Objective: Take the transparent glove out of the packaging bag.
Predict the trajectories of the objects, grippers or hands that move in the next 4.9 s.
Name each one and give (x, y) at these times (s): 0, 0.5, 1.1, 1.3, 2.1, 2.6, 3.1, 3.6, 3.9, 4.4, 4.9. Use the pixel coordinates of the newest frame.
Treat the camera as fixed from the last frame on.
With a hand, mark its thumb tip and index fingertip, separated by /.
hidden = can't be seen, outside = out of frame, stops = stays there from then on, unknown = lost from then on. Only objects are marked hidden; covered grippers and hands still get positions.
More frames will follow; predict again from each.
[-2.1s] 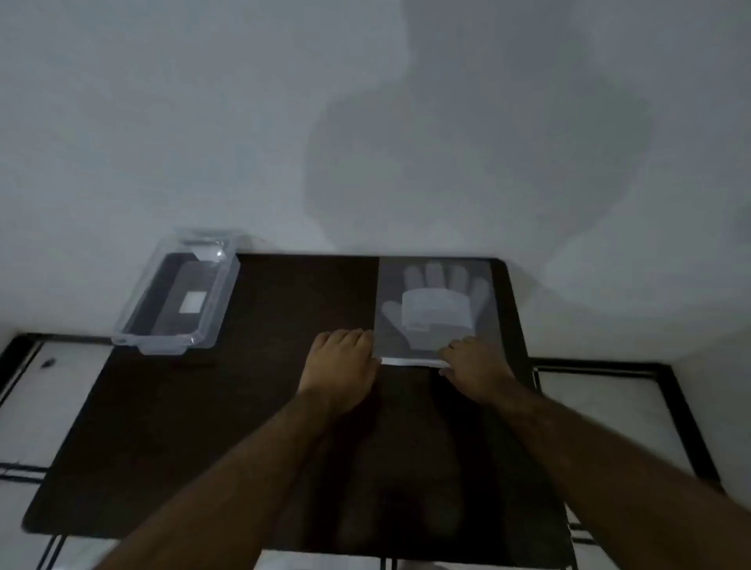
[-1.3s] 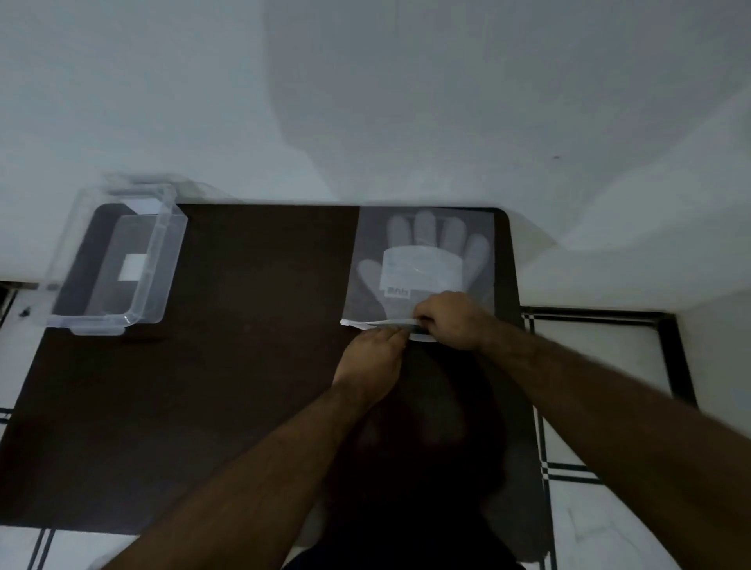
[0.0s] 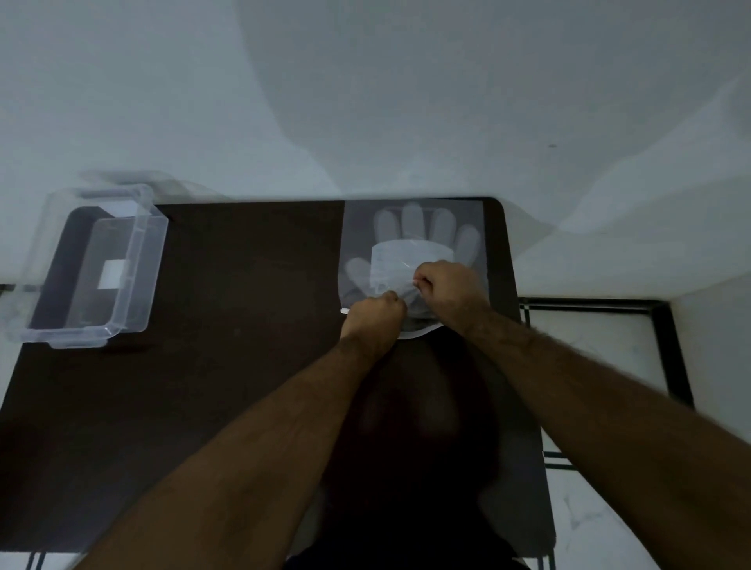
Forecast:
transparent plastic glove: (412, 266) (405, 273) (410, 347) (405, 379) (378, 429) (376, 429) (379, 423) (384, 413) (386, 415) (381, 420) (385, 415)
transparent plastic glove: hidden hidden (408, 356) (402, 393) (368, 455) (363, 461) (363, 462) (367, 455) (370, 455) (374, 452) (375, 463)
left hand: (392, 310)/(394, 309) (394, 314)/(394, 311) (384, 414)/(386, 412) (363, 469)/(367, 465) (334, 532)/(336, 531) (330, 540)/(325, 534) (296, 514)/(301, 515) (331, 497)/(336, 488) (339, 490)/(342, 480) (333, 495)/(335, 482) (310, 486)/(295, 473)
right hand: (418, 278)/(420, 287) (403, 268)/(407, 252) (414, 287)/(410, 260) (411, 294)/(409, 265) (386, 461)/(371, 412) (385, 464)/(370, 415) (324, 522)/(335, 504) (343, 499)/(338, 491) (347, 495)/(344, 490) (363, 475)/(359, 469) (398, 442)/(393, 434)

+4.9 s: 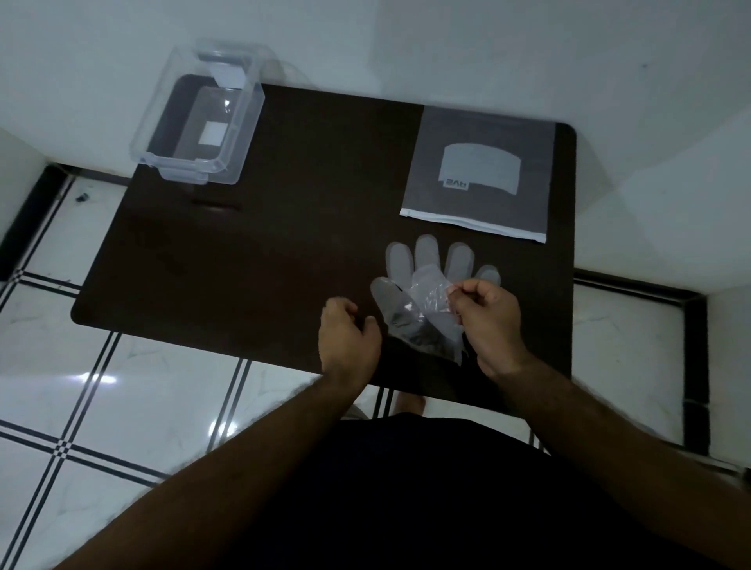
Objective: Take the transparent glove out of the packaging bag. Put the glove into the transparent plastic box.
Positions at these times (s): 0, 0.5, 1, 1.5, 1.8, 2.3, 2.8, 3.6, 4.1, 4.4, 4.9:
transparent plastic glove: (432, 296) (442, 296) (460, 278) (511, 235) (537, 204) (585, 143) (505, 74) outside outside outside (130, 11)
transparent plastic glove: (429, 308) (432, 313) (435, 317) (440, 313) (439, 316) (450, 290) stops
left hand: (368, 320)/(357, 308) (415, 357)/(424, 336) (417, 346)/(414, 343) (424, 340)/(413, 338) (421, 352)/(408, 349) (481, 150)/(455, 46) (429, 6)/outside outside outside outside outside
right hand: (454, 292)/(450, 287) (451, 297)/(449, 293) (477, 247)/(476, 244) (526, 165)/(524, 162) (542, 132)/(540, 132) (523, 94)/(519, 80) outside outside outside outside outside

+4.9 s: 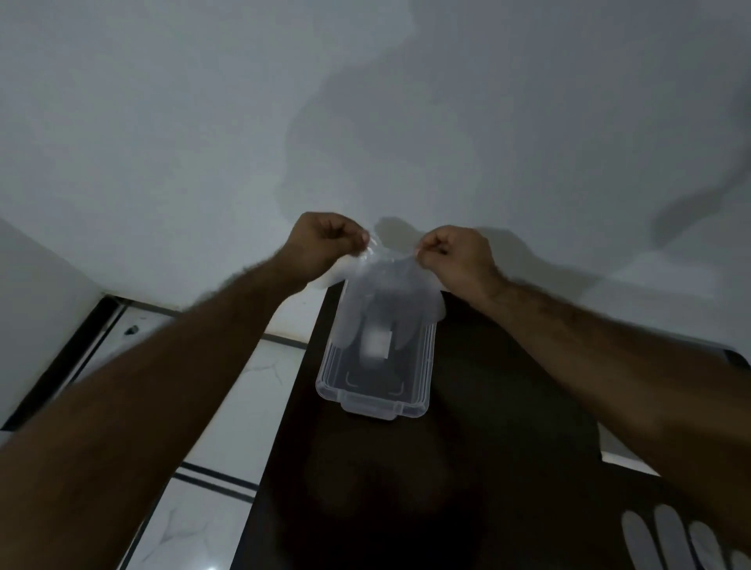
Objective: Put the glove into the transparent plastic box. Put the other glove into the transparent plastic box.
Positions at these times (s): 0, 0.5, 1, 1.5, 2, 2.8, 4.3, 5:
transparent plastic glove: (387, 294) (393, 252) (390, 300) (381, 330) (381, 331) (381, 342) stops
transparent plastic glove: (678, 545) (678, 545) (678, 545) (678, 545) (678, 545) (678, 545) outside (447, 350)
left hand: (359, 244)/(362, 242) (351, 245)/(351, 237) (352, 334)/(355, 329) (343, 368)/(345, 360) (359, 375)/(344, 371) (425, 455)/(425, 433) outside (419, 345)/(436, 342)
right hand: (419, 256)/(418, 254) (433, 267)/(429, 261) (400, 352)/(401, 356) (390, 391)/(394, 380) (384, 377)/(385, 364) (486, 458)/(479, 439) outside (521, 348)/(517, 337)

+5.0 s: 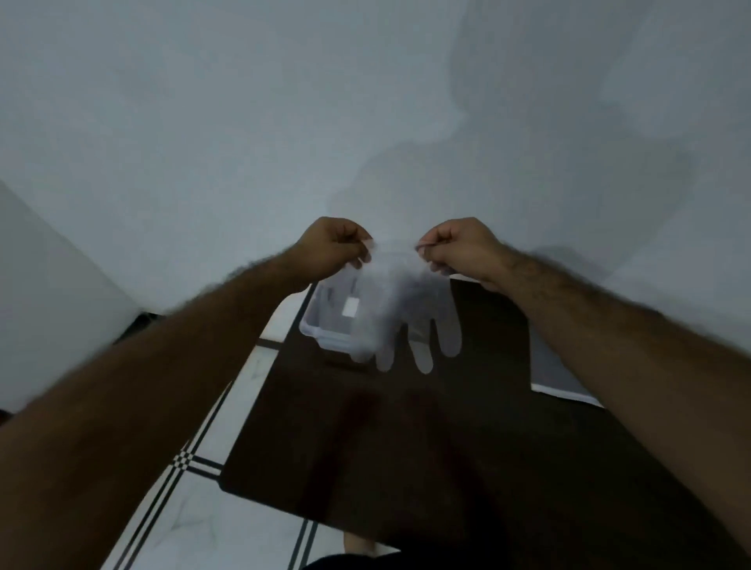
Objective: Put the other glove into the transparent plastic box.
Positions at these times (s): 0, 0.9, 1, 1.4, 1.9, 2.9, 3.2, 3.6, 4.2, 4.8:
transparent plastic glove: (401, 300) (338, 195) (349, 183) (354, 236) (349, 278) (346, 289) stops
left hand: (355, 256)/(366, 254) (318, 194)/(324, 191) (318, 224)/(327, 218) (325, 285)/(332, 283) (331, 306)/(335, 309) (336, 329)/(326, 326) (337, 324)/(329, 323) (335, 314)/(327, 312) (347, 297)/(344, 287) (329, 318)/(338, 319)
right hand: (424, 258)/(422, 252) (376, 201)/(376, 193) (374, 224)/(373, 215) (373, 280)/(370, 279) (370, 312)/(374, 320) (360, 324)/(370, 323) (361, 323)/(371, 322) (365, 317)/(370, 314) (373, 301)/(376, 295) (370, 316)/(369, 315)

